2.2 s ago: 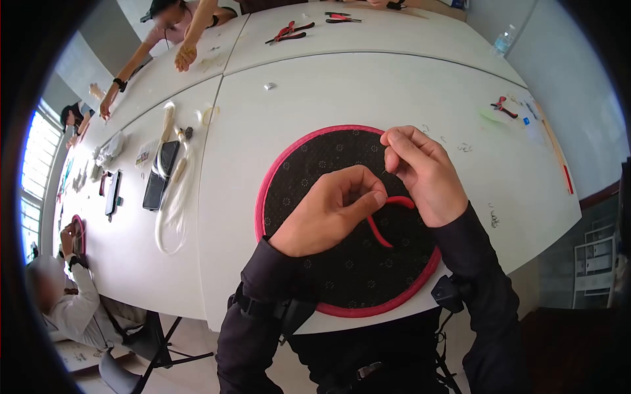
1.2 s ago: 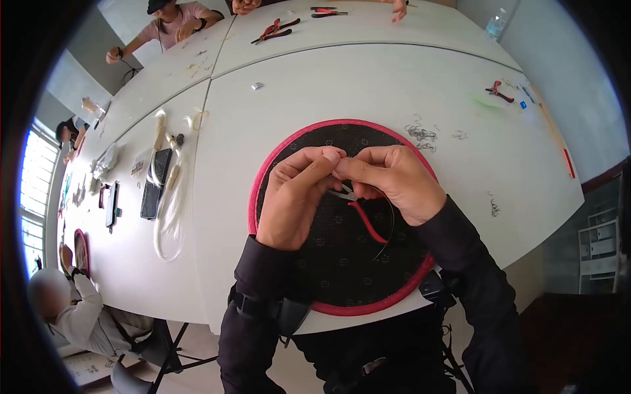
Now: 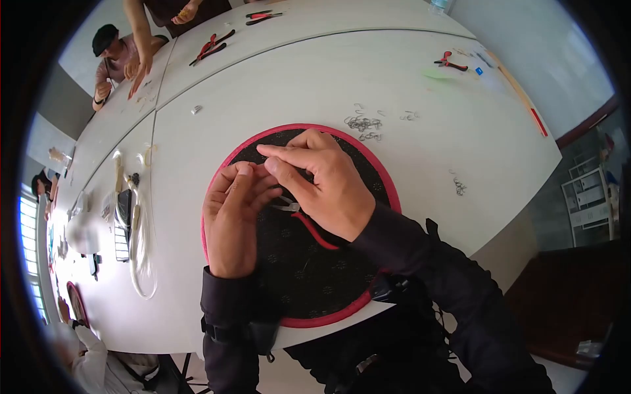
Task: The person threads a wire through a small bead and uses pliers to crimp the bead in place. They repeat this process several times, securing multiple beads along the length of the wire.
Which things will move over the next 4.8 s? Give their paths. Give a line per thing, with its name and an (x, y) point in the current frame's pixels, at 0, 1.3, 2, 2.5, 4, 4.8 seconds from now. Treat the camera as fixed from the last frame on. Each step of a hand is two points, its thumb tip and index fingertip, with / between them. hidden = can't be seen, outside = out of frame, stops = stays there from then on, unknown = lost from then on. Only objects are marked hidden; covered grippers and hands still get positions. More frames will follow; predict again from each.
thin wire with small bead: (258, 165) (270, 181) (271, 175) (266, 173) (273, 172) (264, 177)
left hand: (243, 168)/(256, 164) (260, 172)/(265, 173) (260, 175)/(270, 178) (259, 173)/(271, 181) (267, 177)/(279, 181) (252, 173)/(263, 172)
right hand: (274, 169)/(267, 154) (278, 183)/(283, 180) (278, 172)/(284, 171) (274, 172)/(276, 169) (279, 168)/(284, 167) (261, 201)/(267, 200)

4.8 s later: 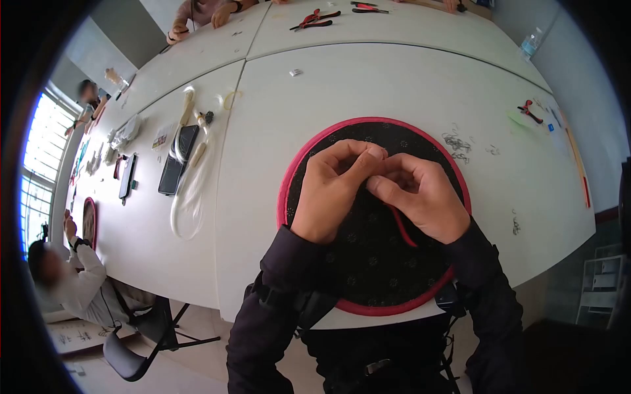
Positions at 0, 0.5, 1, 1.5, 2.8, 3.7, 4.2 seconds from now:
thin wire with small bead: (383, 160) (383, 156) (387, 156) (386, 161) (383, 158) (382, 162) (399, 159)
left hand: (375, 151)/(380, 154) (375, 150)/(380, 152) (375, 156)/(373, 157) (377, 164)/(375, 165) (377, 156)/(375, 162) (360, 145)/(376, 151) (334, 144)/(344, 153)
right hand: (376, 180)/(374, 181) (385, 167)/(385, 165) (399, 157)/(400, 156) (396, 158)/(396, 156) (391, 166)/(393, 166) (391, 175)/(392, 170) (528, 139)/(515, 123)

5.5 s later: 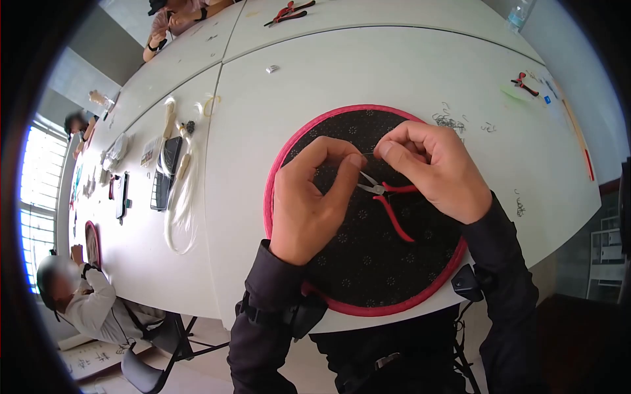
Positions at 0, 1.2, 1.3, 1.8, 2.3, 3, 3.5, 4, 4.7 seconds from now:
thin wire with small bead: (369, 154) (369, 151) (367, 153) (367, 158) (370, 166) (365, 161) (364, 162) (369, 167) (365, 159)
left hand: (354, 159)/(354, 158) (356, 161)/(354, 157) (354, 161)/(352, 157) (357, 164)/(357, 159) (362, 172)/(360, 166) (359, 168)/(355, 164) (356, 166)/(353, 162) (362, 172)/(359, 167) (354, 163)/(353, 164)
right hand: (386, 151)/(388, 160) (384, 151)/(388, 157) (381, 155)/(385, 162) (375, 157)/(376, 175) (375, 163)/(379, 175) (373, 159)/(378, 168) (375, 163)/(376, 167) (378, 163)/(380, 170) (376, 154)/(376, 162)

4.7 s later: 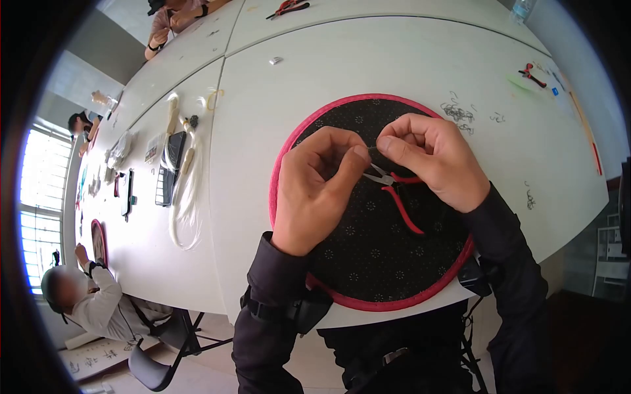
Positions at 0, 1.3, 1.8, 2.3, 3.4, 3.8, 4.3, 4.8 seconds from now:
thin wire with small bead: (373, 148) (370, 144) (372, 150) (372, 147) (381, 152) (370, 143) (369, 146) (384, 155)
left hand: (362, 152)/(361, 153) (358, 148)/(357, 145) (364, 158)/(363, 153) (362, 152)/(360, 147) (373, 163)/(368, 160) (359, 153)/(357, 150) (354, 153)/(352, 150) (376, 166)/(371, 162)
right hand: (384, 142)/(384, 151) (379, 161)/(381, 158) (380, 146)/(383, 146) (380, 150)/(383, 155) (384, 139)/(387, 142) (379, 155)/(381, 157) (382, 149)/(385, 145) (385, 141)/(387, 147)

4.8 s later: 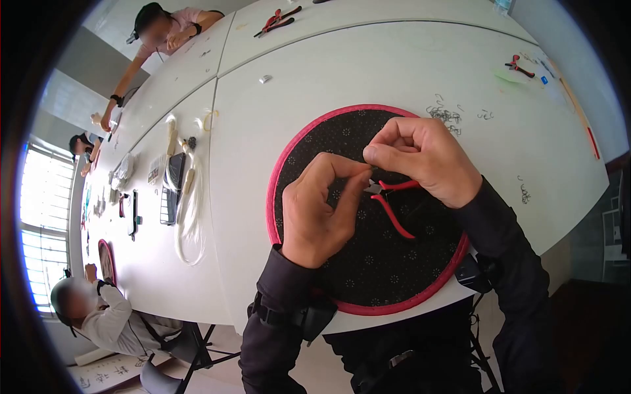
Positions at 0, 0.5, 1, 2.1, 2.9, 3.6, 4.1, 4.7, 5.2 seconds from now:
thin wire with small bead: (370, 165) (366, 163) (350, 149) (365, 170) (352, 150) (371, 166) (351, 149) (372, 163) (357, 153)
left hand: (362, 177)/(357, 174) (365, 170)/(361, 170) (341, 153)/(341, 157) (364, 172)/(360, 179) (340, 152)/(343, 158) (361, 177)/(357, 175) (341, 157)/(339, 158) (365, 178)/(359, 176) (347, 160)/(345, 161)
right hand: (368, 152)/(373, 157) (370, 153)/(373, 156) (367, 164)/(363, 165) (375, 170)/(375, 165) (366, 169)/(365, 166) (372, 154)/(373, 154) (366, 173)/(367, 168) (375, 150)/(376, 153) (366, 169)/(368, 169)

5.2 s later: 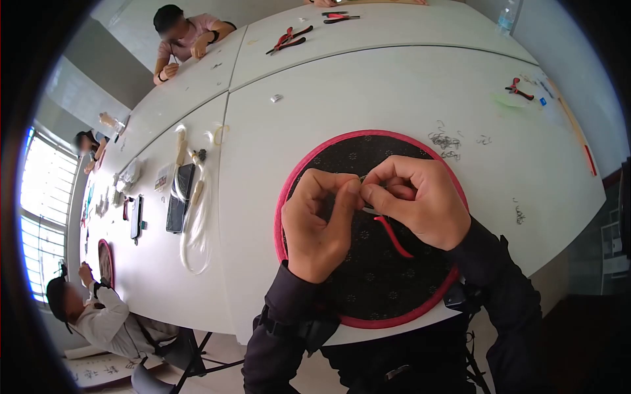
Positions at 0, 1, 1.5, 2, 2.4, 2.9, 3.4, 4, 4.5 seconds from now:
thin wire with small bead: (362, 179) (374, 193) (365, 184) (362, 176) (360, 182) (380, 198) (374, 190) (363, 183) (366, 195)
left hand: (353, 185)/(351, 186) (367, 201)/(364, 199) (360, 193)/(355, 188) (353, 181)/(351, 181) (356, 185)/(354, 185) (370, 202)/(371, 203) (363, 196)/(361, 195) (354, 189)/(353, 190) (365, 203)/(361, 203)
right hand: (369, 195)/(371, 194) (377, 184)/(373, 194) (374, 187)/(369, 188) (374, 188)/(373, 190) (370, 192)/(376, 189) (380, 184)/(379, 193) (380, 191)/(382, 203) (375, 197)/(383, 194) (379, 195)/(384, 192)

